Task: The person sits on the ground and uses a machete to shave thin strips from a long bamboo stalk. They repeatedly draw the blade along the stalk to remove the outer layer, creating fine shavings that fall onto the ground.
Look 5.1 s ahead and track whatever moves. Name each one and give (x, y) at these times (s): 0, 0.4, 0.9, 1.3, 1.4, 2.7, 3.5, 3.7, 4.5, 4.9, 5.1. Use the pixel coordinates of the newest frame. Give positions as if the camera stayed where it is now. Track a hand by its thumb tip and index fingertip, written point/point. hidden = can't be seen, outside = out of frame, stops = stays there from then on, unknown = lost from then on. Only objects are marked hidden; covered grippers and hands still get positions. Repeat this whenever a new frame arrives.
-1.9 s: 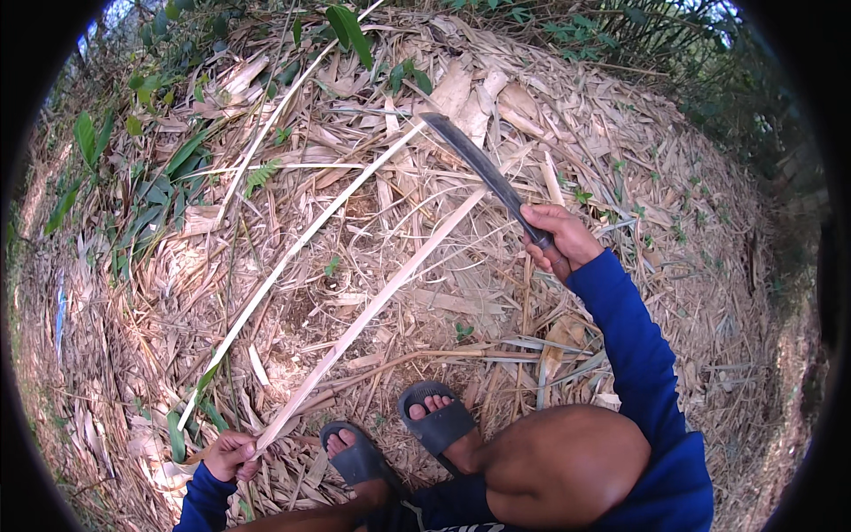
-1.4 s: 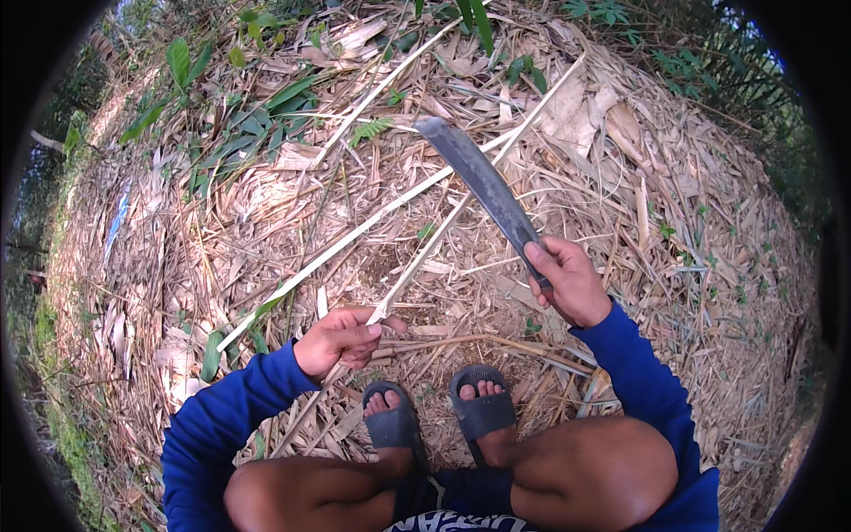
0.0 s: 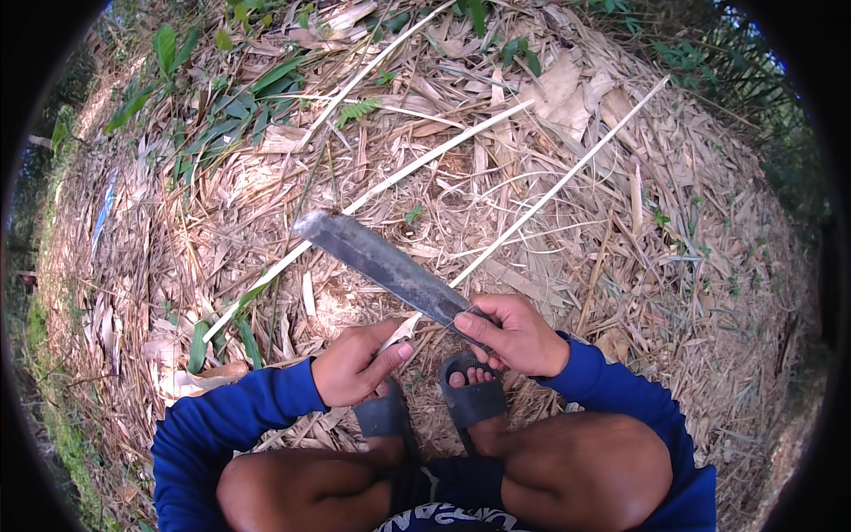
machete with dark blade: (403, 278) (421, 270) (551, 184) (410, 260) (384, 284) (447, 251) (586, 192) (613, 179) (396, 256) (382, 286) (375, 302)
long pale bamboo strip: (499, 243) (498, 229) (494, 247) (458, 213) (456, 216) (517, 252) (489, 254) (482, 255) (515, 218) (526, 222) (531, 236)
left hand: (405, 346)/(409, 340) (391, 346)/(377, 355) (353, 381)/(348, 381) (381, 334)/(395, 331) (389, 327)/(403, 330) (375, 370)/(388, 357) (303, 382)/(312, 378) (287, 374)/(293, 374) (396, 297)/(406, 284) (414, 329)/(428, 312) (412, 334)/(431, 303)
right hand: (464, 314)/(471, 335) (472, 307)/(479, 327) (572, 226)/(570, 251) (477, 307)/(481, 323) (451, 324)/(460, 339) (495, 306)/(497, 326) (611, 229)/(608, 247) (644, 208)/(638, 224) (457, 307)/(458, 321) (449, 329)/(458, 350) (446, 339)/(462, 362)

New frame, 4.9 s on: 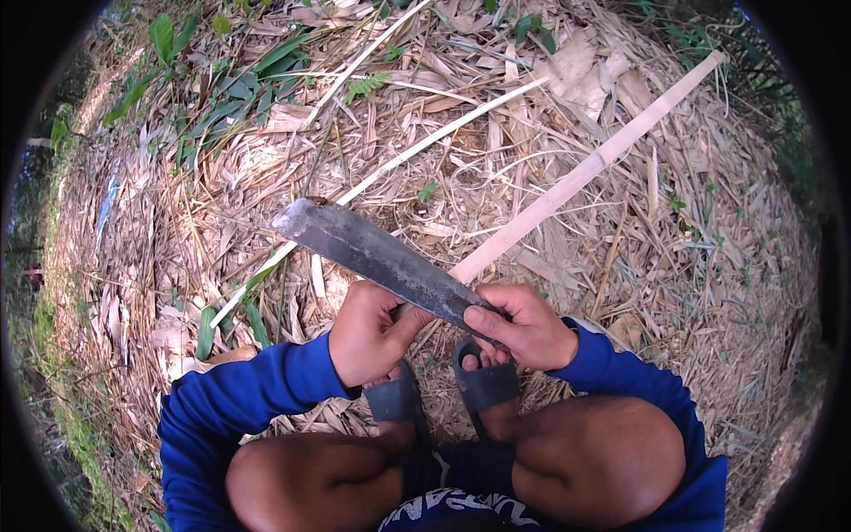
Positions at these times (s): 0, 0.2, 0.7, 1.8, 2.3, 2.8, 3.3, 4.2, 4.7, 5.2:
machete with dark blade: (396, 269) (389, 286) (384, 302) (520, 200) (396, 311) (438, 255) (589, 173) (588, 176) (615, 165) (601, 162)
long pale bamboo strip: (548, 202) (553, 218) (567, 228) (509, 234) (515, 228) (537, 226) (505, 246) (489, 253) (498, 255) (487, 241)
left hand: (430, 314)/(445, 296) (427, 318)/(447, 286) (423, 327)/(440, 297) (368, 359)/(372, 332) (417, 335)/(423, 340) (396, 352)/(413, 332) (344, 368)/(350, 352) (297, 380)/(304, 370) (290, 388)/(307, 396) (283, 380)/(299, 391)
right hand: (467, 314)/(475, 335) (464, 325)/(480, 348) (463, 336)/(471, 350) (554, 254)/(551, 281) (462, 340)/(472, 356) (500, 307)/(509, 334) (613, 219)/(608, 244) (622, 215)/(620, 240) (632, 204)/(628, 226) (630, 201)/(628, 226)

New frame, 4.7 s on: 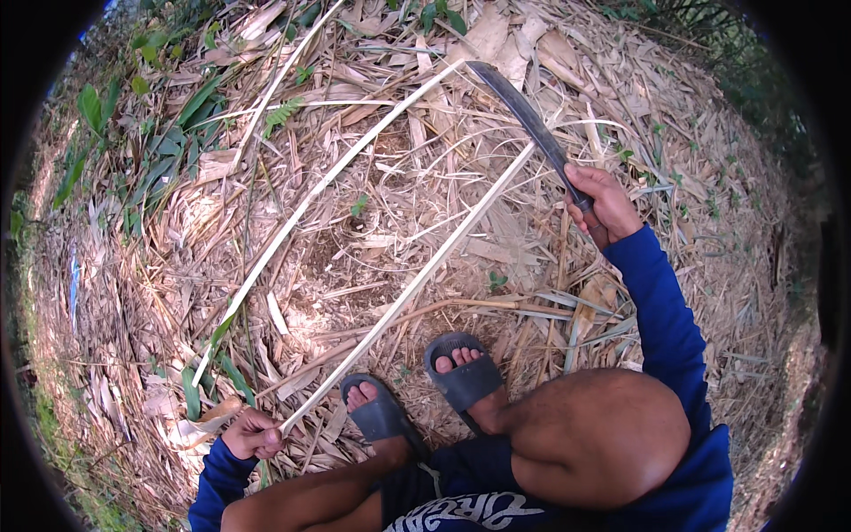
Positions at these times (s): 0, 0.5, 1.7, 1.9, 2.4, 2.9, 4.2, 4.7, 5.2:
machete with dark blade: (539, 132) (523, 133) (502, 160) (513, 157) (528, 141) (525, 131) (467, 121) (363, 123) (306, 92)
long pale bamboo strip: (441, 253) (428, 242) (427, 262) (426, 265) (427, 258) (408, 236) (364, 201) (231, 239) (123, 249)
left hand: (272, 431)/(292, 435) (264, 425)/(284, 431) (266, 424)/(279, 420) (268, 426)/(280, 419) (262, 428)/(273, 421) (244, 415)/(242, 422) (344, 331)/(339, 314) (101, 482)/(80, 420) unknown
right hand: (566, 167)/(567, 191) (563, 165)/(567, 191) (550, 177)/(554, 204) (548, 181)/(552, 207) (560, 167)/(561, 191) (563, 154)/(564, 177) (411, 166)/(418, 174) (331, 165)/(332, 176) (408, 180)/(381, 147)

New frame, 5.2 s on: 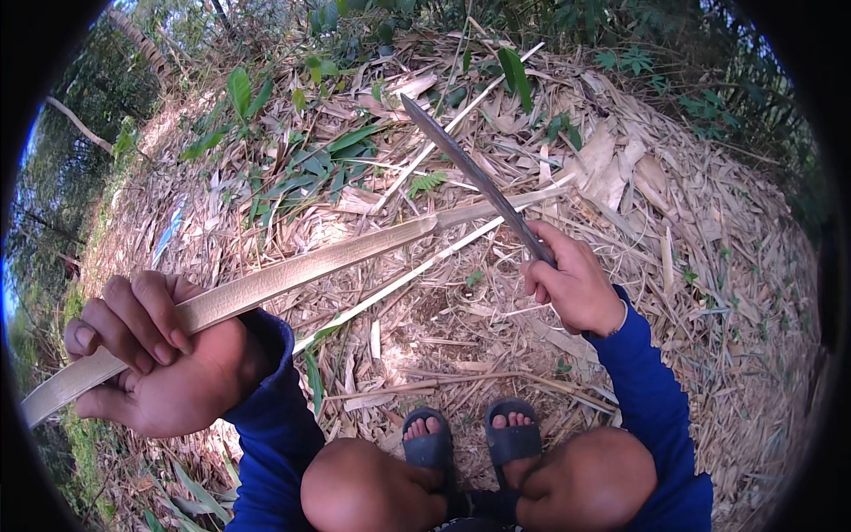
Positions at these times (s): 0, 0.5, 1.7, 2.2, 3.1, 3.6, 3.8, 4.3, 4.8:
machete with dark blade: (487, 188) (424, 278) (405, 280) (361, 333) (367, 331) (366, 331) (437, 267) (445, 247) (447, 246)
long pale bamboo strip: (399, 235) (424, 267) (431, 284) (444, 286) (454, 280) (444, 278) (461, 279) (457, 276) (457, 271)
left hand: (81, 437)/(100, 368) (233, 530)/(266, 453) (272, 520)/(326, 456) (310, 514)/(357, 444) (362, 479)/(366, 440) (318, 520)/(350, 446) (332, 521)/(367, 443) (348, 467)/(354, 447) (356, 461)/(351, 445)
right hand: (536, 267)/(522, 240) (504, 320)/(500, 304) (482, 338)/(470, 313) (469, 350)/(463, 336) (469, 343)/(471, 335) (475, 341)/(469, 329) (491, 301)/(488, 292) (482, 304)/(486, 299) (489, 307)/(491, 302)

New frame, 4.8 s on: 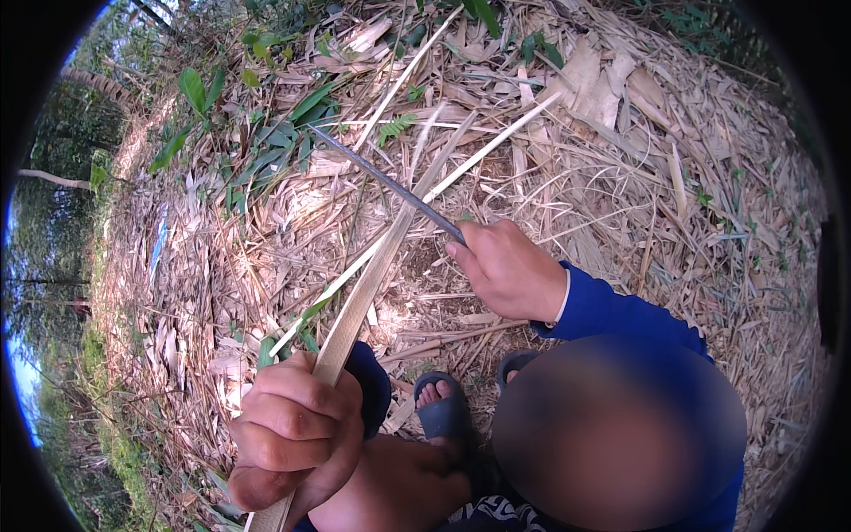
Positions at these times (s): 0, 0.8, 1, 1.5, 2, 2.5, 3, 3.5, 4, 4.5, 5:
machete with dark blade: (410, 198) (458, 180) (416, 191) (336, 338) (360, 282) (348, 321) (405, 215) (414, 214) (421, 217) (370, 268) (420, 200)
long pale bamboo strip: (396, 233) (410, 226) (394, 224) (402, 234) (409, 240) (409, 237) (416, 223) (418, 222) (409, 223) (402, 230) (403, 226)
left hand: (294, 489)/(305, 460) outside/(295, 477) outside/(297, 469) (313, 496)/(306, 469) (396, 410)/(318, 445) (379, 399)/(318, 447) (366, 412)/(311, 440) (343, 444)/(324, 448) (347, 418)/(306, 446) (343, 417)/(313, 450) (311, 451)/(323, 451)
right hand: (471, 261)/(473, 254) (490, 225)/(496, 226) (469, 252)/(476, 249) (459, 336)/(437, 312) (455, 300)/(455, 289) (465, 291)/(460, 281) (478, 254)/(477, 246) (483, 246)/(483, 238) (481, 256)/(483, 249) (464, 262)/(465, 256) (474, 241)/(478, 236)

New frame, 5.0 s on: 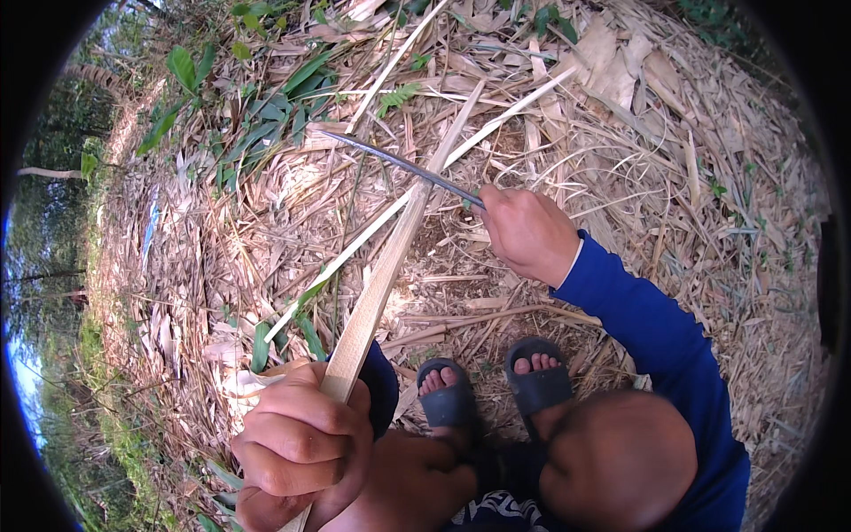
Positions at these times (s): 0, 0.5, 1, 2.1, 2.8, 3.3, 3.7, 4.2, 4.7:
machete with dark blade: (428, 176) (409, 191) (428, 158) (369, 360) (391, 250) (407, 208) (397, 231) (451, 171) (465, 154)
long pale bamboo strip: (414, 210) (411, 211) (389, 213) (423, 262) (437, 254) (432, 247) (444, 232) (440, 237) (414, 226)
left hand: (313, 488)/(326, 474) (297, 509)/(303, 469) outside/(268, 504) outside outside outside outside outside outside
right hand: (489, 222)/(492, 217) (487, 220)/(491, 213) (488, 214)/(494, 207) (495, 364)/(499, 340) (498, 279)/(500, 267) (493, 261)/(497, 248) (487, 262)/(491, 250) (513, 224)/(518, 217) (515, 188)/(519, 186)

